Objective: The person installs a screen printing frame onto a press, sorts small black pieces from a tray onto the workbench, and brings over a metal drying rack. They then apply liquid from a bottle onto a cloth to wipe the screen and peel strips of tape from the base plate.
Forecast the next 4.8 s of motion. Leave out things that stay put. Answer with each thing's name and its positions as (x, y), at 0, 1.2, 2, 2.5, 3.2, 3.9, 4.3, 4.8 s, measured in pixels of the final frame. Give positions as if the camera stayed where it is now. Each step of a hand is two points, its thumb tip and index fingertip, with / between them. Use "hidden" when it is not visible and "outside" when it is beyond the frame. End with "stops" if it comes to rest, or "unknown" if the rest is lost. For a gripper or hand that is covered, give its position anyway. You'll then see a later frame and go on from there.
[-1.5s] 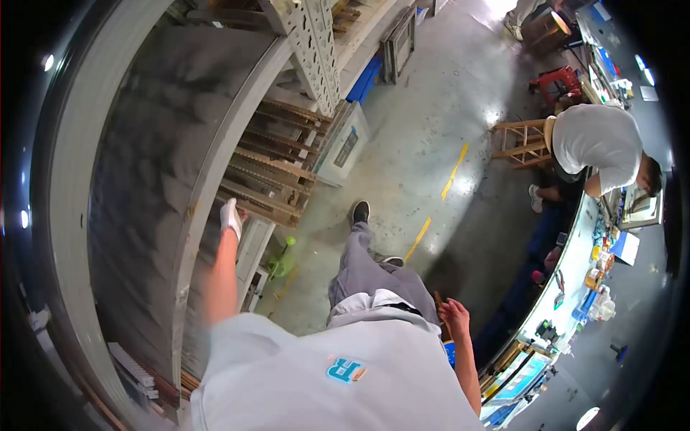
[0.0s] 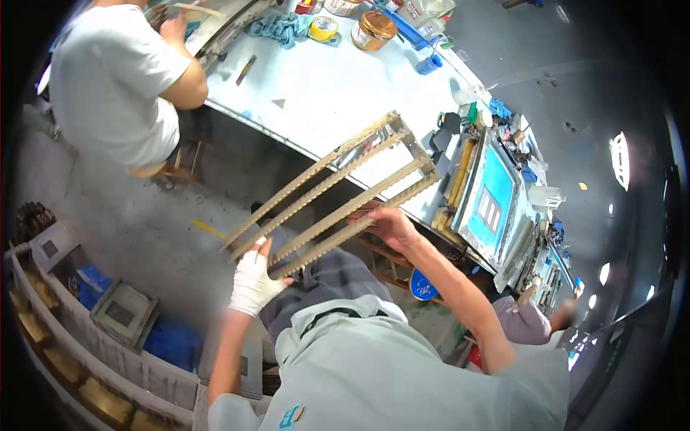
metal drying rack with toothed rails: (332, 196) (326, 132) (329, 133) (332, 129) (327, 123) (322, 118) stops
blue plastic cup with stick: (429, 64) (433, 59) (444, 58) stops
left hand: (289, 282)/(267, 240) (313, 168)/(301, 147) (320, 168)/(306, 151) (320, 159)/(306, 147) (312, 165)/(299, 142) (372, 241)/(367, 234) (397, 249)/(393, 248) (407, 260)/(402, 257)
right hand: (372, 215)/(355, 206) (420, 65)/(427, 71) (430, 63)/(437, 68) (391, 41)/(385, 20) (406, 188)/(402, 183) (423, 240)/(417, 236) (481, 185)/(476, 182) (478, 162)/(475, 161)

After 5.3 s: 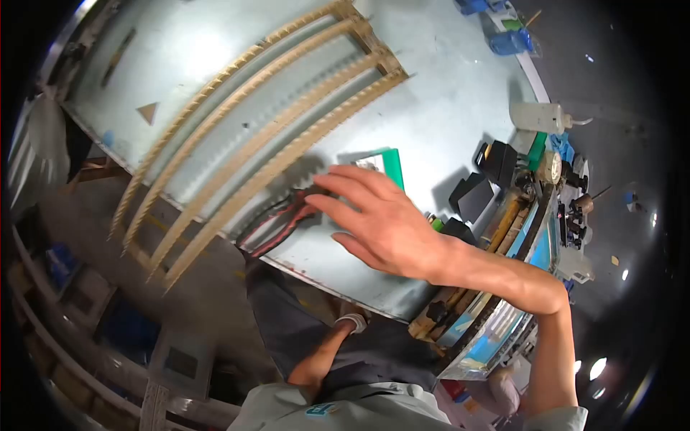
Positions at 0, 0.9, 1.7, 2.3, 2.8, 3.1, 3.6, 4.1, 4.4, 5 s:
screen printing frame with blue mesh: (512, 296) (512, 296) (512, 296) (518, 312) (538, 356) (546, 348) (493, 280) (502, 288) stops
black clamp knob: hidden hidden (592, 254) (592, 254) (592, 254) (592, 254) (592, 254) (582, 228) (573, 222) (576, 223)
left hand: (368, 313)/(361, 297) (356, 347)/(362, 333) (536, 334)/(552, 321) (470, 388)/(480, 386) outside (516, 419)/(532, 423) (446, 367)/(469, 362) (559, 249)/(567, 232) (553, 241)/(560, 227) (555, 241)/(562, 227)
right hand: (348, 234)/(320, 199) (530, 319)/(549, 305) (564, 279)/(569, 271) (519, 351)/(524, 337) (521, 330)/(527, 316) (520, 343)/(525, 335) (512, 308)/(516, 302) (580, 258)/(590, 247) (570, 254)/(575, 245) (581, 243)/(585, 242)

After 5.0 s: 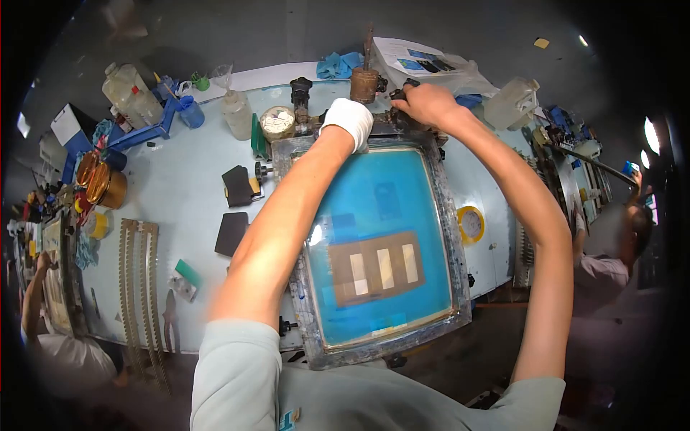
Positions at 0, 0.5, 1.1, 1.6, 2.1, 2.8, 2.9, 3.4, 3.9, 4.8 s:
metal drying rack with toothed rails: (140, 296) (140, 296) (140, 296) (140, 296) (140, 296) (140, 296) (140, 296) (136, 293) (141, 283) (139, 312)
black clamp knob: (334, 115) (333, 115) (332, 115) (331, 117) (330, 117) (332, 118) (331, 116) (311, 132) (311, 111) hidden
black clamp knob: (402, 99) (401, 101) (401, 110) (400, 113) (400, 109) (403, 112) (401, 109) hidden hidden hidden
left hand: (363, 147)/(353, 129) (361, 145)/(353, 130) (362, 147)/(352, 130) (362, 148)/(352, 131) (361, 150)/(352, 131) (361, 146)/(354, 131) (363, 141)/(355, 130) (155, 261)/(135, 245) (153, 263)/(138, 253) (148, 267)/(136, 260)
right hand: (396, 102)/(412, 92) (387, 113)/(406, 105) (393, 127)/(406, 115) (392, 116)/(404, 116) (398, 119)/(406, 112) (395, 115)/(405, 115) (398, 114)/(405, 116) (312, 133)/(316, 109) (302, 117)/(321, 94) (317, 123)/(325, 106)

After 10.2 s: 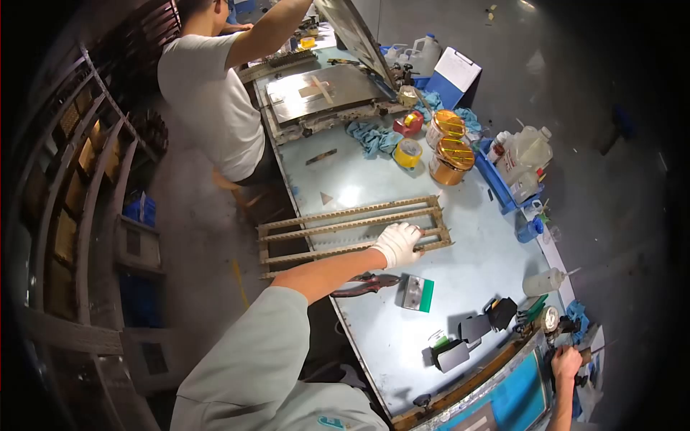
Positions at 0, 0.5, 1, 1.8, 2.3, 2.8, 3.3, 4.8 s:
left hand: (420, 255)/(420, 235) (420, 254)/(418, 233) (421, 254)/(419, 233) (421, 254)/(421, 233) (421, 253)/(420, 234) (422, 255)/(422, 231) (361, 411)/(371, 401) (391, 425)/(390, 420)
right hand: (562, 349)/(563, 354) (576, 373)/(581, 374) (567, 381)/(570, 387) (568, 385)/(571, 386) (568, 386)/(572, 386) (569, 385)/(573, 385) (569, 384)/(572, 385) (562, 352)/(572, 347)

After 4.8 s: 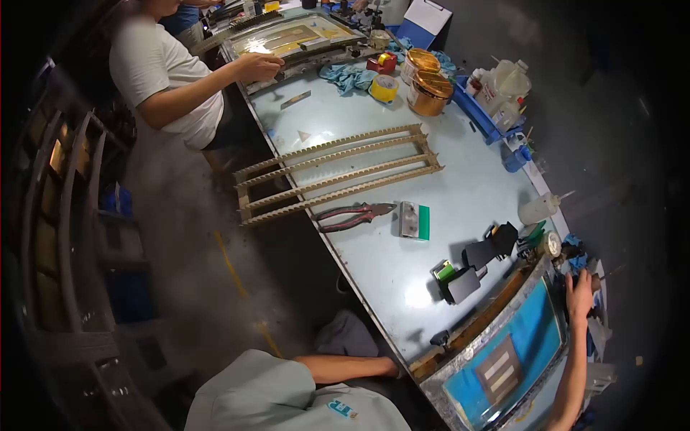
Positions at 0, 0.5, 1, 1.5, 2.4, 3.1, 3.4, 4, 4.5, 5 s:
screen printing frame with blue mesh: (503, 356) (503, 356) (504, 366) (589, 387) (607, 351) stops
flat black piece with masking tape strip: hidden hidden hidden (565, 413) (554, 350) (548, 327) (539, 354) (558, 333) stops
left hand: (406, 377)/(404, 373) (399, 392)/(400, 383) (442, 372)/(426, 376) (599, 385)/(587, 392) (499, 359)/(504, 358) (500, 360)/(504, 357) (520, 321)/(514, 322) (551, 313)/(548, 306) (554, 320)/(555, 307) (482, 358)/(491, 350)
right hand: (572, 275)/(581, 270) (569, 277)/(573, 278) (569, 278)/(569, 278) (592, 411)/(590, 404) (519, 338)/(530, 324) (522, 311)/(518, 314) (525, 348)/(517, 347) (556, 343)/(549, 349) (560, 381)/(549, 379) (545, 402)/(548, 393)

